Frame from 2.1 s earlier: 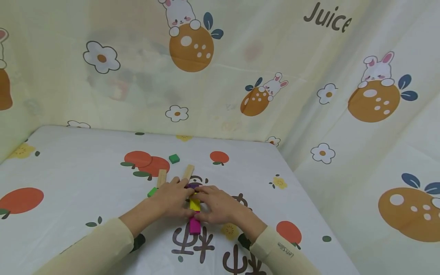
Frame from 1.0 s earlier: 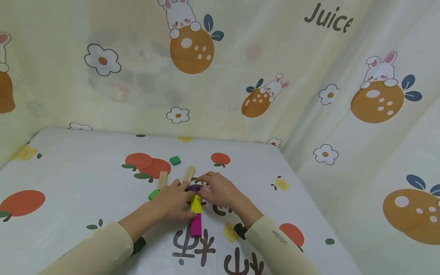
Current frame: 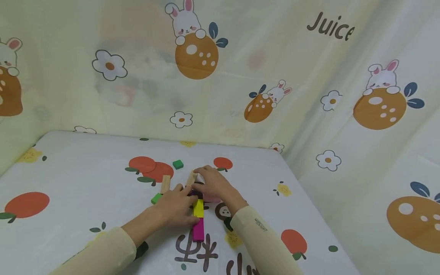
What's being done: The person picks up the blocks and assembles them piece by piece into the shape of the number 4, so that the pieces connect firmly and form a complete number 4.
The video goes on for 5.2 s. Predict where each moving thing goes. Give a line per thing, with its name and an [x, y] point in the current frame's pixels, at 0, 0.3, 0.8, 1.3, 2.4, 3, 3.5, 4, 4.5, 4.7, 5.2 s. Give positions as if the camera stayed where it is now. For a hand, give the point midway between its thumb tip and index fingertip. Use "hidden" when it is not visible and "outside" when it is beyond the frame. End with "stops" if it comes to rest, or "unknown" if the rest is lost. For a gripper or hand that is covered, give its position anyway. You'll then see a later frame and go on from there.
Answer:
left hand: [206, 208] [206, 208] [206, 208] [206, 207] [206, 208] [205, 208] [206, 208] [206, 207] [206, 208] [204, 206] [198, 197]
right hand: [201, 177] [201, 177] [198, 178] [197, 178] [203, 180] [203, 182] [203, 183] [203, 189] [203, 194] stops

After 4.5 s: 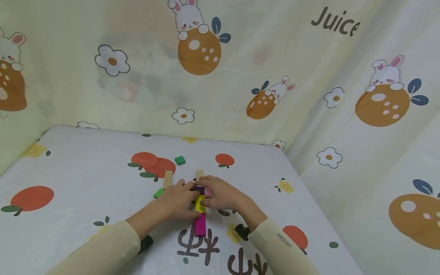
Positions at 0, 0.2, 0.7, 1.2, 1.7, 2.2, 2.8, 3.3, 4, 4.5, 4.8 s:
light green small block: [158, 193] [158, 193] [161, 193] [163, 193] [161, 195] [164, 196] [166, 194] [169, 189] stops
left hand: [208, 204] [206, 202] [200, 193] [177, 192] [172, 195] [176, 196] [177, 194] [181, 188] stops
right hand: [205, 191] [205, 190] [207, 191] [202, 202] stops

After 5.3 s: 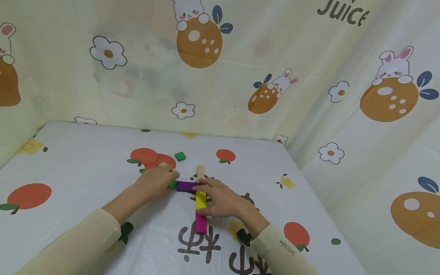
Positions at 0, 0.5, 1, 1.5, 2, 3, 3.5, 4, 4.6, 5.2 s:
plain wooden rectangular block: [166, 167] [166, 167] [166, 167] [166, 167] [167, 166] [173, 166] [175, 166] [177, 169] stops
left hand: [183, 182] [187, 197] stops
right hand: [203, 198] [202, 192] [194, 172] [185, 166] [175, 169] [179, 169] [180, 165] [182, 166] [183, 170] [184, 172]

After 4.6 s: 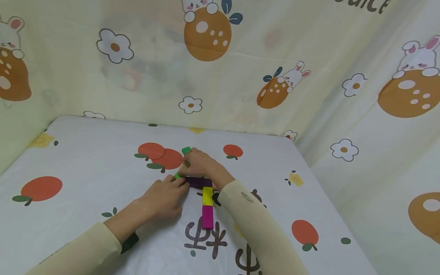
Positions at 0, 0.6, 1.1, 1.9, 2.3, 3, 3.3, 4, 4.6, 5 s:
right hand: [190, 167] [191, 168] [192, 167] [193, 164] [196, 156] [195, 151] [196, 151] [195, 152] [197, 152] [200, 151]

